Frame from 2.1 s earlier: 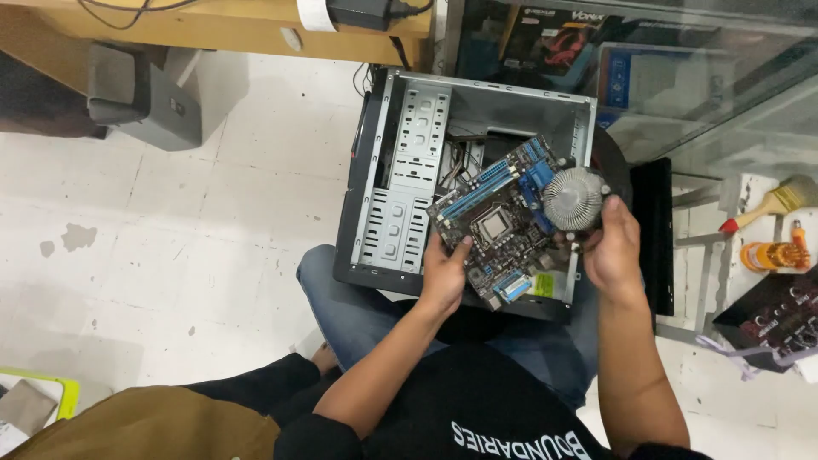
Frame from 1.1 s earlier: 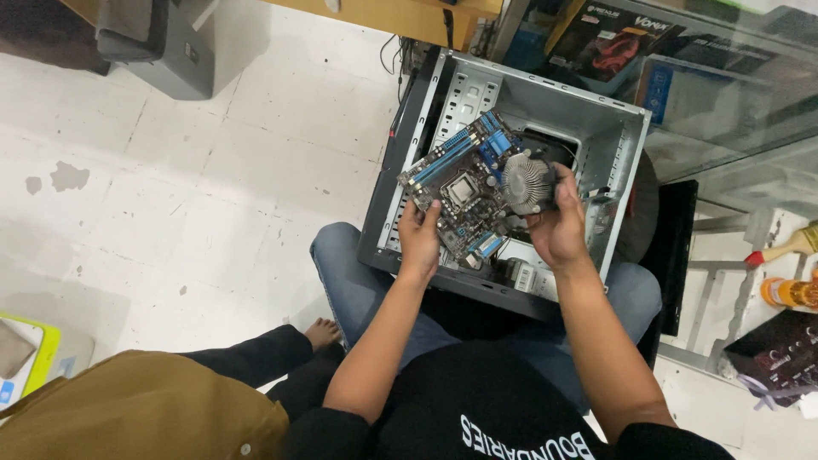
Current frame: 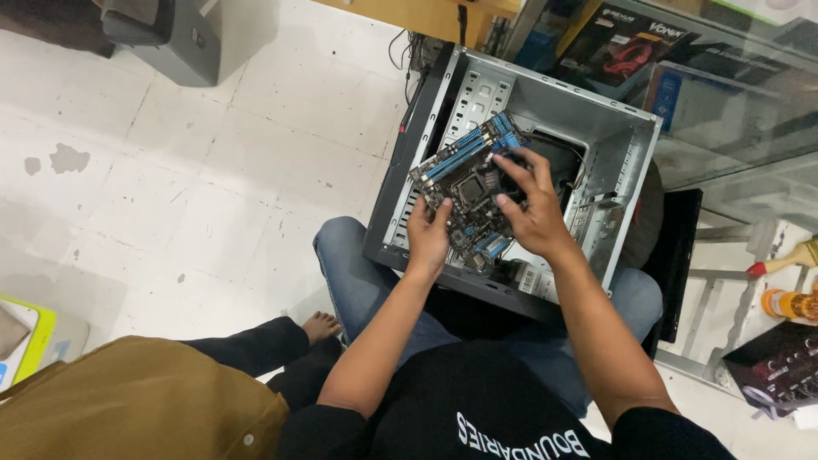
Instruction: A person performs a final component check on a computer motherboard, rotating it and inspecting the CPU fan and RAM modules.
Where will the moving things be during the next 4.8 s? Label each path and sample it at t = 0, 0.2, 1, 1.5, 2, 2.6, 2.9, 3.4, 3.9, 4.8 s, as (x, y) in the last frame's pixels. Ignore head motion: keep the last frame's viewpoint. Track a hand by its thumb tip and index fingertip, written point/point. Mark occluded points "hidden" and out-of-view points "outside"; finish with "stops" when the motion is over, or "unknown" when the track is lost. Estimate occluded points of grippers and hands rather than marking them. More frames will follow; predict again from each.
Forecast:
round CPU fan with heatsink: (511, 181) (498, 179) (487, 178) (486, 181) (485, 184) (487, 186) (487, 184) (491, 186) (493, 195) (476, 191)
left hand: (457, 189)/(422, 188) (456, 190)/(421, 187) (455, 192)/(452, 191) (451, 194)/(440, 182) (451, 194)/(440, 181) (451, 195)/(438, 182) (452, 193)/(442, 181) (484, 210)/(460, 192) (487, 189)/(440, 177) (425, 187)/(430, 186)
right hand: (496, 197)/(494, 159) (483, 203)/(473, 169) (471, 199)/(470, 163) (467, 204)/(468, 168) (478, 207)/(483, 170) (480, 223)/(479, 220) (461, 237)/(477, 223) (451, 257)/(479, 220) (469, 243)/(474, 226) (498, 192)/(502, 185)

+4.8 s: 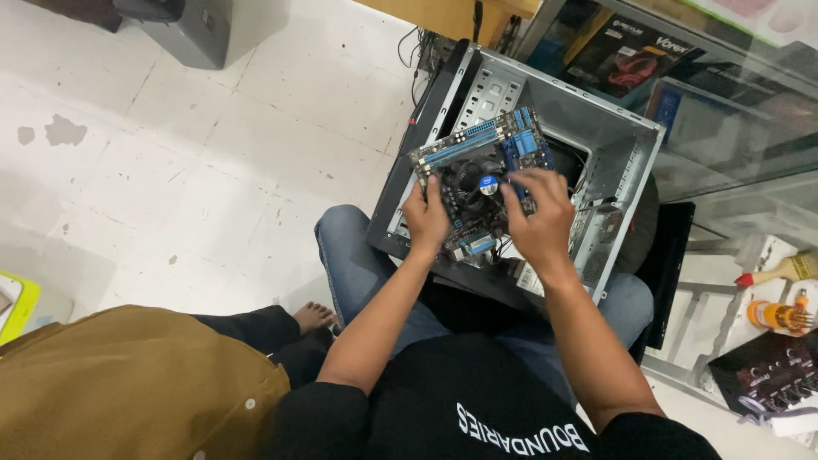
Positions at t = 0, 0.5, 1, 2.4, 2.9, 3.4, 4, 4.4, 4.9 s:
left hand: (432, 178)/(436, 178) (442, 174)/(452, 190) (464, 176)/(434, 175) (460, 178)/(443, 177) (461, 180)/(436, 175) (449, 175)/(452, 179) (487, 187)/(453, 166) (503, 178)/(437, 165) (478, 194)/(458, 171)
right hand: (505, 184)/(508, 178) (477, 193)/(496, 161) (478, 186)/(498, 160) (470, 174)/(475, 170) (468, 178)/(473, 169) (468, 175)/(474, 167) (496, 182)/(498, 162) (499, 184)/(502, 162) (502, 182)/(504, 167)

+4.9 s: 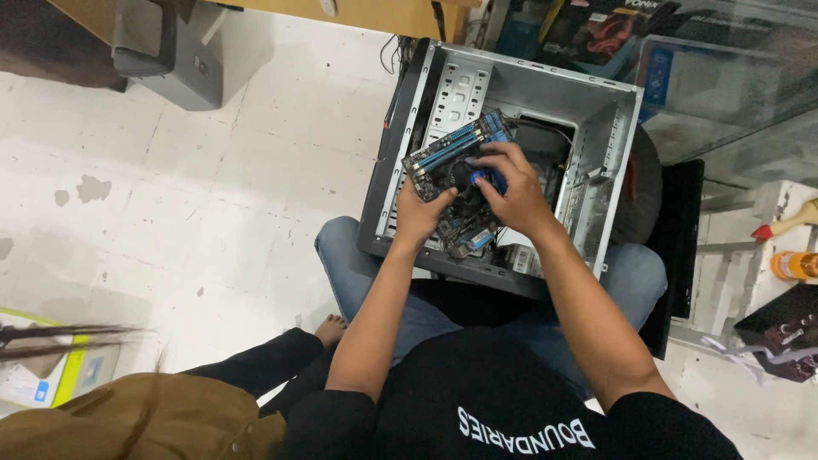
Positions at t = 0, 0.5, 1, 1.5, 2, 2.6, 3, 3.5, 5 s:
right hand: (476, 177)/(475, 162) (465, 217)/(462, 209) (464, 213)/(467, 215) (463, 215)/(460, 212) (461, 218)/(462, 212) (462, 215)/(470, 210) (465, 210)/(469, 213) (467, 219)/(474, 219) (447, 177)/(451, 166)

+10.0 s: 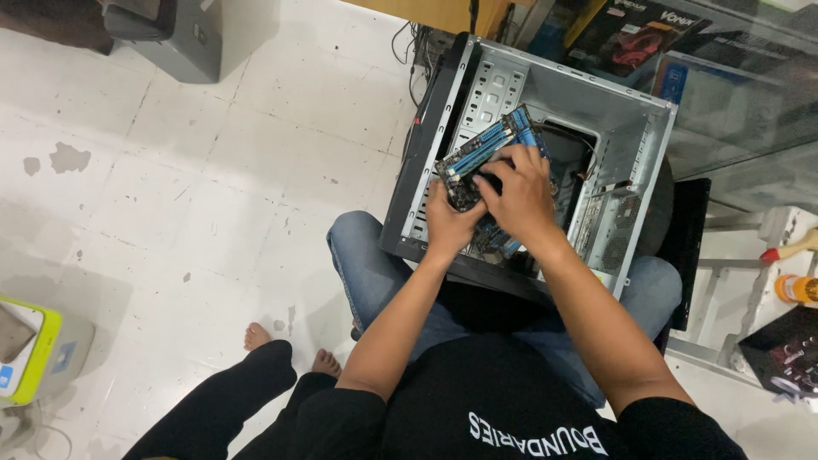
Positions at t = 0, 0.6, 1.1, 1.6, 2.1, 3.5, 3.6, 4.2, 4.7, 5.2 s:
left hand: (491, 195)/(463, 182) (490, 193)/(465, 181) (488, 188)/(464, 181) (488, 191)/(462, 184) (490, 198)/(465, 183) (458, 187)/(431, 160) (457, 188)/(431, 161) (442, 182)/(443, 155) (455, 163)/(466, 158) (452, 163)/(462, 151)
right hand: (477, 180)/(485, 172) (475, 181)/(482, 174) (477, 181)/(483, 171) (476, 183)/(481, 174) (479, 180)/(483, 171) (536, 172)/(559, 164) (532, 172)/(545, 168) (527, 176)/(558, 169) stops

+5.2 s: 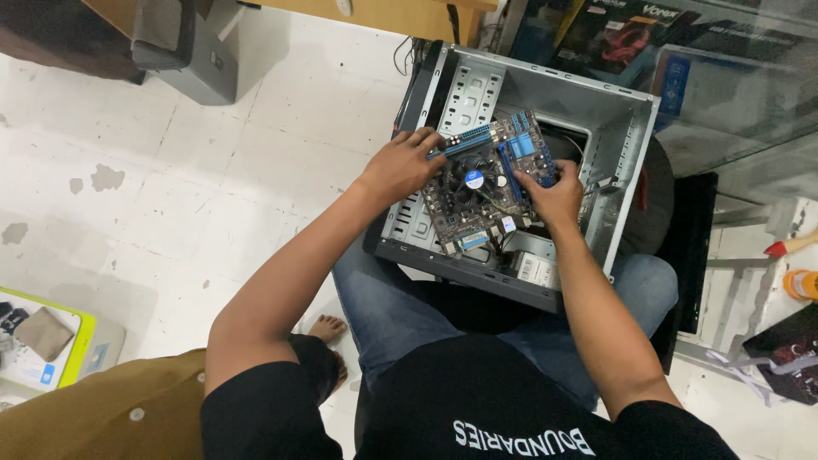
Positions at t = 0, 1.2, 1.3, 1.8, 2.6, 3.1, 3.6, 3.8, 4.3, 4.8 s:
motherboard with blue slots: (487, 180) (483, 182) (486, 182) (481, 189) stops
left hand: (435, 168)/(444, 156) (430, 188)/(392, 177) (454, 187)/(407, 176) (481, 197)/(454, 184) (475, 196)/(452, 189) stops
right hand: (515, 175)/(549, 167) (525, 165)/(548, 167) (528, 164)/(548, 165) (508, 167)/(512, 162) (459, 184)/(464, 173) (460, 183)/(464, 171) (456, 173)/(470, 171) (461, 173)/(473, 172) (473, 183)/(471, 175) (472, 183)/(467, 174)

